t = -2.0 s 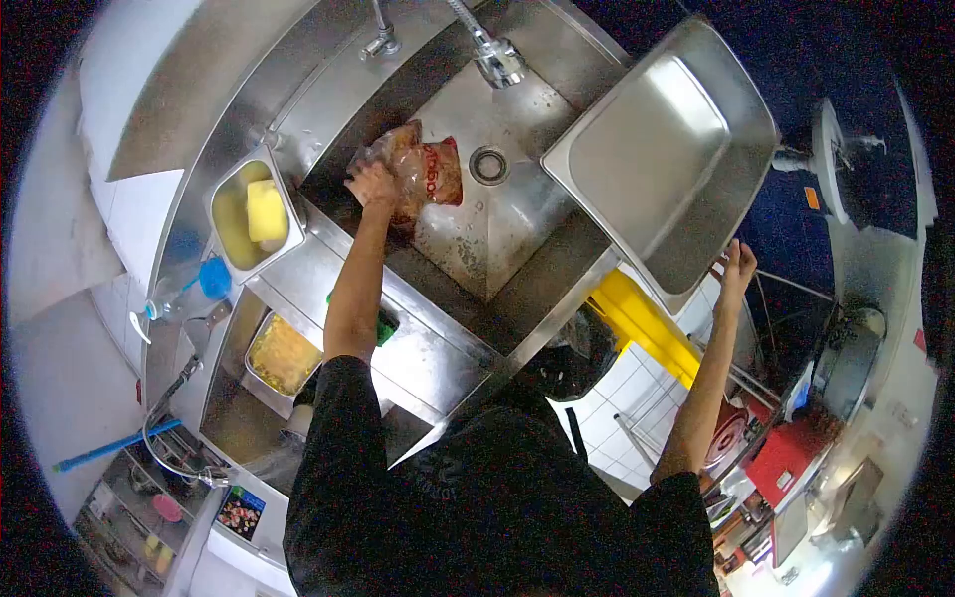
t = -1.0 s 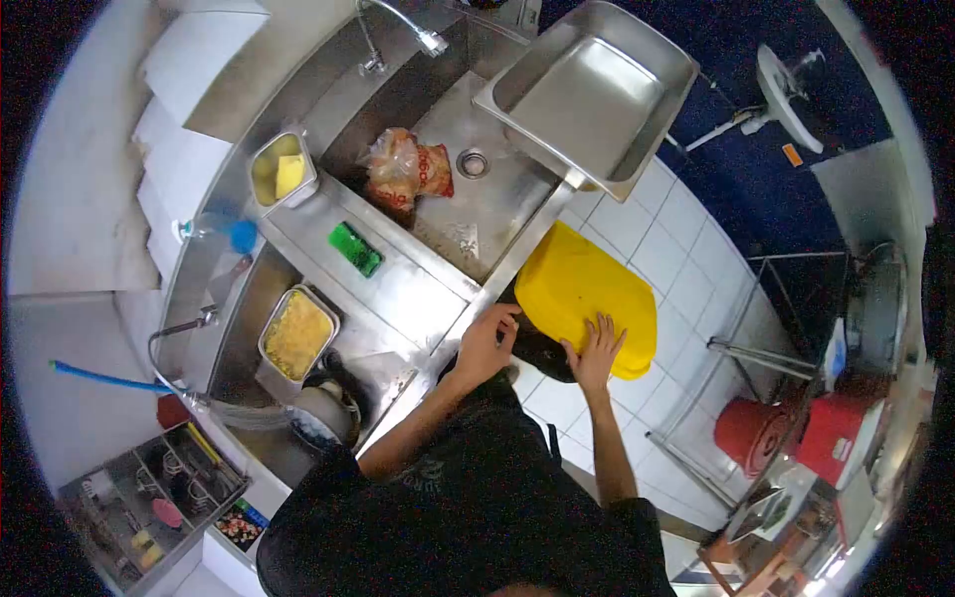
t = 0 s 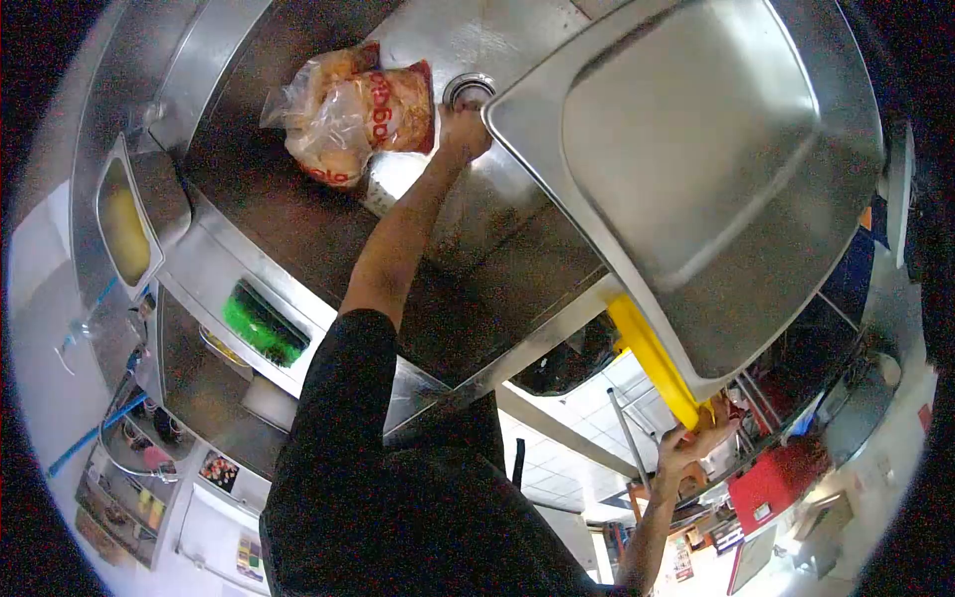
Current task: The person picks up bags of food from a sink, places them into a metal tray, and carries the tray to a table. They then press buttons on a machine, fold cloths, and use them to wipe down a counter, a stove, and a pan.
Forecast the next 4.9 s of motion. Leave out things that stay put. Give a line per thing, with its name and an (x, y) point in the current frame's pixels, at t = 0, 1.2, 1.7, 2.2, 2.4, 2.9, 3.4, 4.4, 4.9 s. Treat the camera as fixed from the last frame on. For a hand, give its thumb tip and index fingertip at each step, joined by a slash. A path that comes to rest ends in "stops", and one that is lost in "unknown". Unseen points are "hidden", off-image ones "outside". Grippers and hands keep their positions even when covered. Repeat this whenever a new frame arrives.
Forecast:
yellow trash bin lid: (657, 363) (659, 349) (644, 355) (581, 372) (575, 346) stops
round metal drain strainer: (469, 97) (567, 361) (488, 165) (471, 102) stops
left hand: (490, 130)/(483, 116) (554, 352)/(555, 344) (484, 173)/(476, 176) (349, 9)/outside outside outside outside outside outside
right hand: (689, 419)/(705, 406) (665, 445)/(681, 440) (668, 432)/(683, 423) (534, 444)/(555, 433) (550, 442)/(561, 437) (586, 449)/(585, 450) (570, 471)/(572, 468) (564, 487)/(568, 482) (569, 486)/(574, 480)

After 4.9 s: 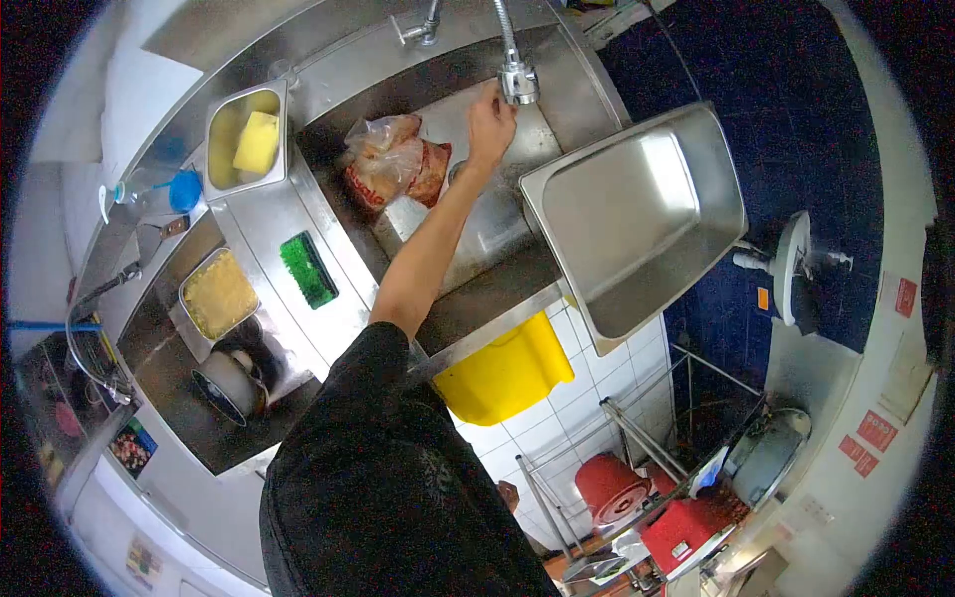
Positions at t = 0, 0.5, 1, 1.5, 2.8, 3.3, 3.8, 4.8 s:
red-printed plastic bags of food: (394, 161) (394, 161) (394, 161) (394, 161) (420, 179) (435, 213) (475, 246) (569, 381)
large steel tray: (636, 221) (636, 221) (636, 221) (636, 221) (636, 221) (636, 221) (625, 237) (543, 349)
left hand: (504, 99)/(505, 100) (497, 86)/(498, 80) (499, 92)/(500, 93) (405, 42)/(392, 39) (403, 170)/(399, 166) (417, 213)/(406, 206) (438, 211)/(416, 196) (584, 367)/(589, 347)
right hand: (498, 483)/(501, 481) (502, 480)/(503, 479) (500, 478)/(501, 477) (490, 490)/(490, 488) (471, 490)/(473, 490) (508, 455)/(505, 453) (657, 329)/(650, 327) (535, 445)/(538, 438)

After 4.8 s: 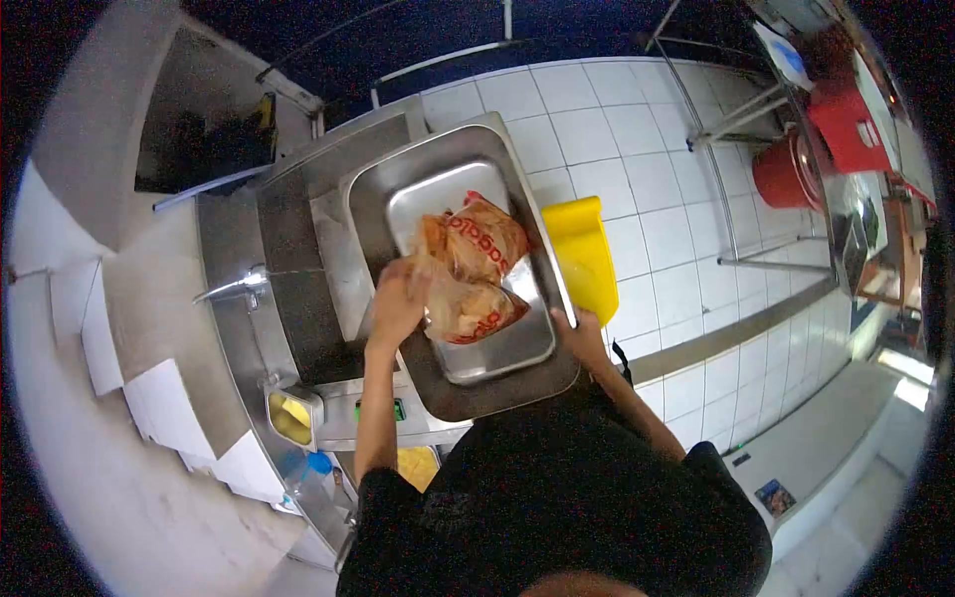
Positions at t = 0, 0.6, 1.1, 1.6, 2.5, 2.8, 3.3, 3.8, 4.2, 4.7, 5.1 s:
red-printed plastic bags of food: (469, 272) (904, 250) stops
large steel tray: (463, 272) (545, 309) (747, 388) (819, 408) (893, 334) (899, 316) (898, 274) (901, 254) stops
left hand: (424, 273)/(415, 261) (482, 348)/(467, 344) (745, 359)/(735, 354) (845, 374)/(843, 370) (907, 310)/(905, 306) (911, 295)/(909, 292) (910, 260)/(907, 257) (885, 214)/(882, 214) (858, 177)/(854, 176) (854, 100)/(852, 100) (876, 104)/(874, 103)
right hand: (557, 312)/(560, 301) (637, 357)/(636, 346) (767, 464)/(763, 464) (806, 461)/(805, 460) (896, 371)/(895, 371) (907, 351)/(905, 350) (908, 309)/(906, 309) (912, 279)/(910, 285) (915, 191)/(915, 192) (889, 112)/(888, 112) (890, 120)/(889, 122)

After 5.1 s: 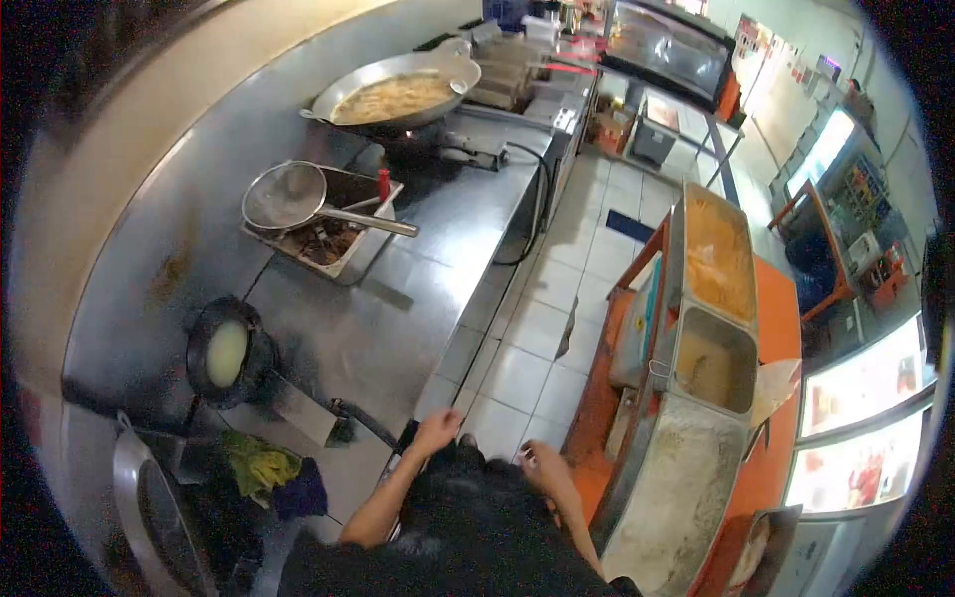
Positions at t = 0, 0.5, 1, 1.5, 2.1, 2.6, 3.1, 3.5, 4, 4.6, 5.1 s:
left hand: (459, 419)/(457, 418) (532, 279)/(526, 285) (511, 305)/(514, 309) (533, 207)/(535, 213) (563, 192)/(565, 197) (553, 221)/(554, 224) (535, 253)/(536, 255) (562, 248)/(564, 251) (553, 233)/(554, 233) (459, 267)/(459, 268) (373, 156)/(372, 158)
right hand: (521, 455)/(527, 448) (608, 248)/(609, 249) (583, 133)/(584, 134) (569, 117)/(565, 111) (570, 113)/(564, 112) (572, 118)/(564, 114) (572, 125)/(562, 116) (576, 125)/(569, 117) (557, 132)/(553, 134) (504, 160)/(509, 166) (505, 157)/(512, 159)

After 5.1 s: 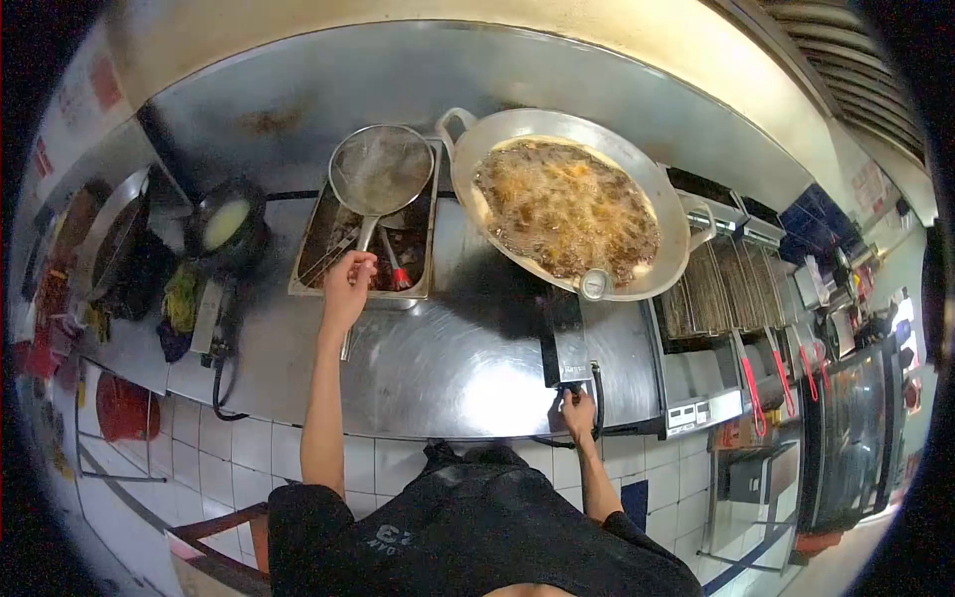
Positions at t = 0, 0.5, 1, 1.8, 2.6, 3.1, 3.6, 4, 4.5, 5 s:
black gas burner knob: (573, 393) (573, 393) (566, 399) (485, 401) hidden hidden hidden hidden hidden hidden
yellow-green square cloth: (179, 303) (179, 303) (179, 303) (179, 303) (126, 320) (156, 354) (115, 333) (117, 351) (132, 378) (110, 329)
left hand: (367, 261)/(370, 259) (355, 253)/(354, 252) (326, 252)/(326, 250) (207, 369)/(207, 362) (118, 333)/(117, 329) (155, 374)/(156, 365) (110, 357)/(116, 342) (105, 351)/(105, 347) (115, 376)/(116, 374) (97, 364)/(97, 360)
right hand: (566, 390)/(572, 398) (570, 390)/(570, 396) (576, 388)/(573, 395) (365, 414)/(369, 410) (182, 361)/(188, 362) (148, 354)/(151, 347) (104, 329)/(109, 331) (120, 329)/(126, 327) (149, 373)/(152, 368) (126, 356)/(124, 349)

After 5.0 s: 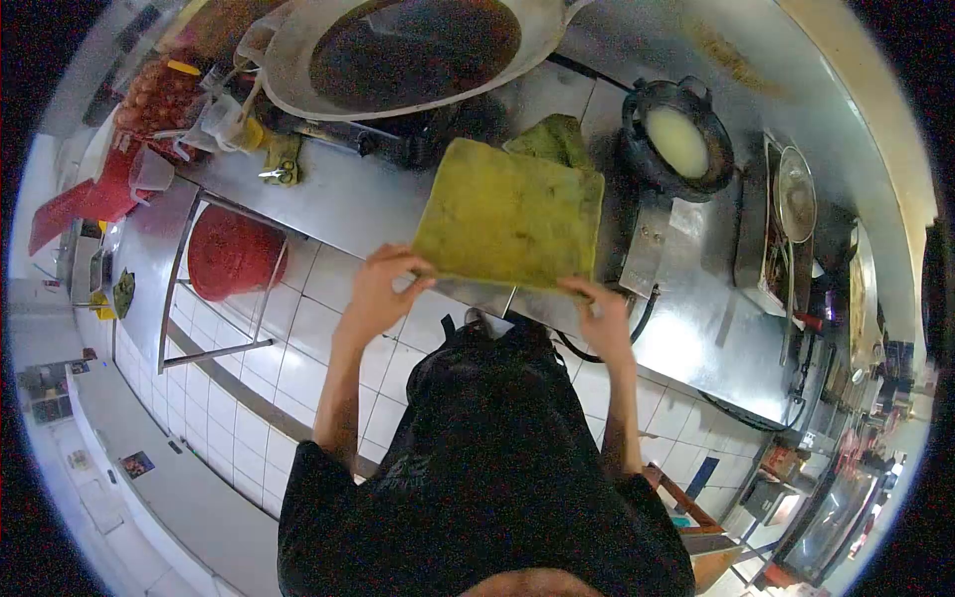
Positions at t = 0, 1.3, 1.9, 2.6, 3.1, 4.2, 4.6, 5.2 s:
yellow-green square cloth: (510, 218) (490, 257) (542, 267) (663, 322) (663, 322) (663, 322) (663, 322) hidden
dark purple cloth: (528, 226) (528, 226) (528, 226) (545, 244) (524, 227) (501, 268) (525, 252) (658, 320)
stained green cloth with tag: (552, 140) (552, 140) (552, 140) (552, 140) (552, 140) (552, 140) (552, 140) (554, 161)
left hand: (428, 280)/(426, 269) (435, 249)/(423, 239) (564, 297)/(566, 257) (556, 226)/(552, 213) (529, 208)/(538, 191) (440, 253)/(433, 256) (521, 261)/(510, 248) (593, 208)/(594, 184)
right hand: (577, 295)/(568, 280) (543, 262)/(560, 263) (573, 274)/(563, 268) (597, 264)/(618, 243) (527, 276)/(527, 238) (545, 274)/(562, 259) (548, 247)/(535, 246) (677, 326)/(684, 321)

